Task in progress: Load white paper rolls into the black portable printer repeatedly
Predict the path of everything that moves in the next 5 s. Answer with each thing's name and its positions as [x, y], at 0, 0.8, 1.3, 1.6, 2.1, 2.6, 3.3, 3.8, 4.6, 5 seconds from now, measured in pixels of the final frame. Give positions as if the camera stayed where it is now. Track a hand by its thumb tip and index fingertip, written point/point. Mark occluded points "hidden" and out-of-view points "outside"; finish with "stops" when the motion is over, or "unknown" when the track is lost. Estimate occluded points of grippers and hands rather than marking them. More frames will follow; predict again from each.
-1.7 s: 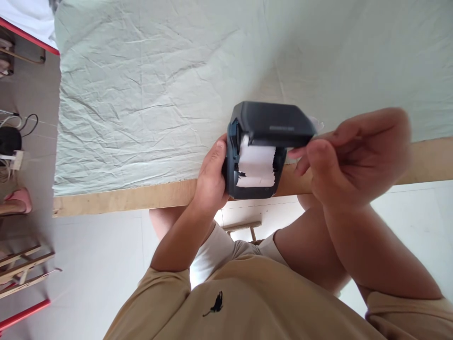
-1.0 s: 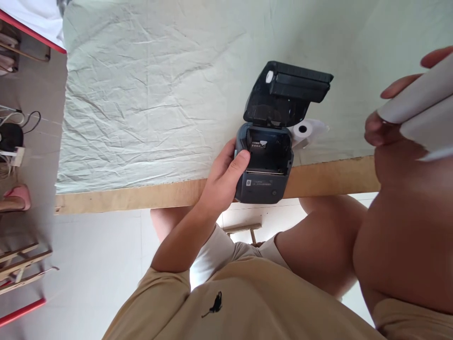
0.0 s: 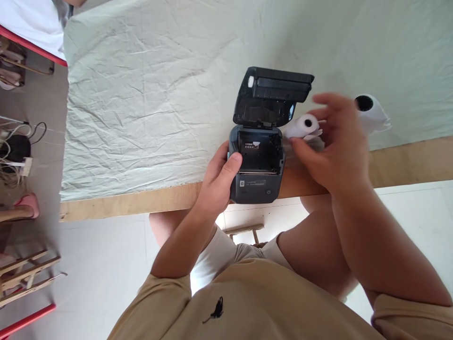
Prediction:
black portable printer: [260, 146] [260, 142] [260, 155] [257, 161] [256, 160] [257, 159] [267, 141] [260, 143] stops
thin white paper roll with wide black core: [367, 111] [367, 111] [367, 111] [367, 111] [367, 111] [367, 111] [367, 111] [367, 111] [341, 114] [337, 114]
thick white paper roll with narrow core: [302, 127] [256, 162] [261, 166] [258, 183] [258, 180] [258, 175] [264, 163] [312, 130] [299, 131] [299, 131]
left hand: [240, 143]/[250, 149] [246, 152]/[251, 145] [265, 180]/[243, 132] [253, 167]/[247, 140] [219, 137]/[244, 144] [223, 135]/[248, 150] [243, 147]/[255, 153] [240, 142]/[250, 150] stops
right hand: [293, 141]/[300, 108] [262, 165]/[266, 181] [310, 152]/[315, 100] [266, 167]/[264, 128] [271, 164]/[268, 129] [275, 157]/[277, 143] [268, 163]/[255, 151] [284, 140]/[295, 131] [323, 126]/[332, 97] [319, 134]/[331, 99]

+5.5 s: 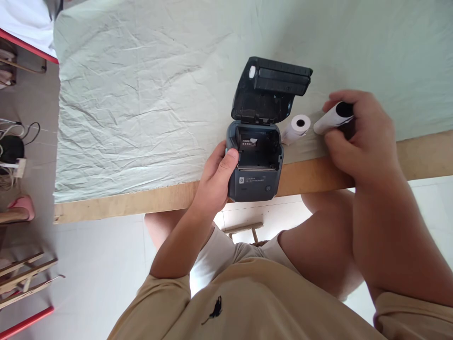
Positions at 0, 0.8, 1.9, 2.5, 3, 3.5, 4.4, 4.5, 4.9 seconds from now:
black portable printer: [259, 141] [259, 139] [255, 161] [253, 159] [255, 158] [251, 161] [255, 160] [256, 158] [257, 142]
thin white paper roll with wide black core: [334, 117] [257, 148] [253, 185] [257, 185] [258, 184] [253, 184] [253, 179] [254, 165] [252, 153]
left hand: [236, 142]/[246, 150] [245, 150]/[248, 145] [250, 165]/[246, 143] [246, 157]/[244, 146] [248, 149]/[247, 145] [247, 150]/[246, 142] [222, 136]/[239, 147] [230, 142]/[244, 144] [236, 144]/[245, 148]
right hand: [318, 137]/[323, 94] [276, 145]/[263, 159] [264, 164]/[299, 179] [265, 158]/[300, 174] [267, 155]/[300, 169] [264, 156]/[296, 172] [264, 165]/[305, 163] [282, 146]/[314, 159] [262, 151]/[273, 160]

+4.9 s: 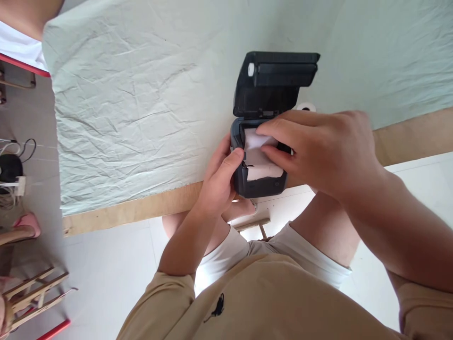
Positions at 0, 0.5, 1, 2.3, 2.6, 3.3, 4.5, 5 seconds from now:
black portable printer: [263, 134] [264, 131] [264, 135] [264, 135] [265, 134] [264, 130] [262, 154] [259, 151]
thin white paper roll with wide black core: [260, 145] [274, 148] [376, 128] [335, 104] stops
thick white paper roll with narrow core: [306, 109] [306, 109] [306, 109] [306, 109] [306, 109] [287, 141] [270, 176] [264, 172]
left hand: [244, 138]/[250, 142] [247, 136]/[250, 133] [246, 137]/[247, 133] [245, 136]/[250, 135] [244, 136]/[251, 135] [251, 144]/[252, 133] [264, 165]/[247, 131] [227, 131]/[246, 136]
right hand: [268, 143]/[280, 151] [285, 150]/[283, 130] [325, 138]/[360, 132] unknown

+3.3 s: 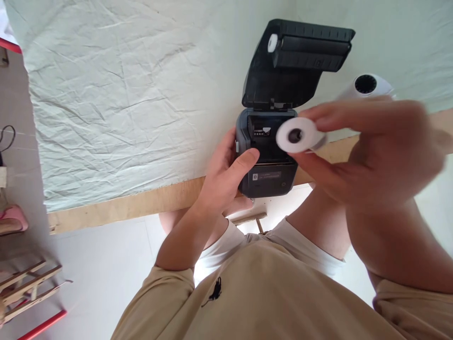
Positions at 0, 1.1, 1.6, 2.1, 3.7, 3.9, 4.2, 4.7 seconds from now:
black portable printer: [273, 123] [269, 149] [266, 146] [267, 140] [262, 124] stops
thick white paper roll with narrow core: [300, 136] [278, 174] [271, 169] [268, 144] [297, 108] [312, 104] stops
left hand: [259, 138]/[258, 126] [272, 162]/[252, 123] [232, 123]/[251, 129] [229, 121]/[251, 135] [234, 130]/[248, 137] [235, 131]/[249, 137] [235, 130]/[250, 133] [233, 129]/[246, 137]
right hand: [291, 135]/[292, 135] [278, 156]/[280, 108] unknown

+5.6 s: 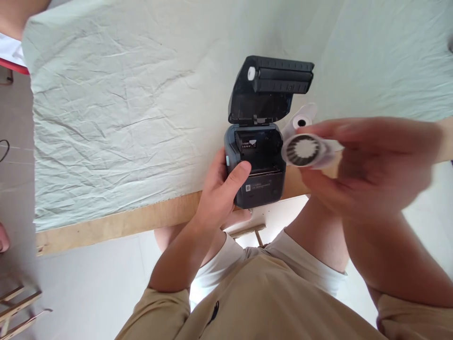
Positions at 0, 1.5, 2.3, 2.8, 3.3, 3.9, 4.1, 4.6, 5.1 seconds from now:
black portable printer: [260, 140] [257, 162] [261, 162] [267, 145] [262, 144] stops
thin white paper roll with wide black core: [309, 151] [262, 187] [264, 172] [263, 162] [371, 124] [355, 103] stops
thick white paper roll with narrow core: [300, 123] [300, 123] [300, 123] [300, 123] [300, 123] [300, 123] [303, 130] [306, 135] [311, 132]
left hand: [245, 154]/[247, 149] [258, 163]/[246, 151] [229, 143]/[245, 154] [244, 151]/[252, 147] [243, 146]/[249, 150] [240, 150]/[248, 151] [243, 151]/[250, 151] stops
right hand: [284, 156]/[293, 138] [267, 171]/[290, 168] [291, 155]/[309, 153] [267, 165]/[265, 159] [319, 137]/[338, 122] [291, 144]/[302, 108] [288, 147]/[295, 113] [296, 151]/[297, 119] [294, 143]/[311, 105]

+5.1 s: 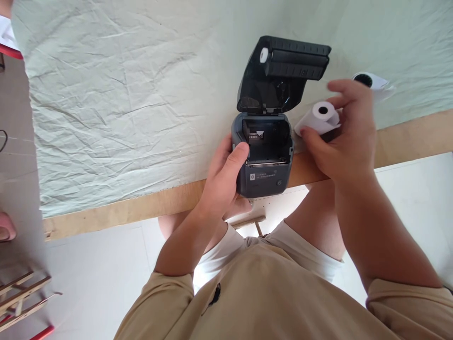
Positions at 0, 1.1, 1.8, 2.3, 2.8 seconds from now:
black portable printer: [267, 128] [268, 129] [267, 154] [264, 151] [263, 150]
thick white paper roll with narrow core: [316, 118] [268, 154] [271, 179] [274, 175] [270, 170]
left hand: [249, 136]/[252, 137] [274, 169]/[248, 127] [278, 150]/[255, 135] [235, 133]/[252, 127] [232, 123]/[246, 141]
right hand: [298, 132]/[318, 91] [285, 153]/[291, 113] [275, 167]/[277, 114] [276, 156]/[280, 108] [280, 152]/[289, 122]

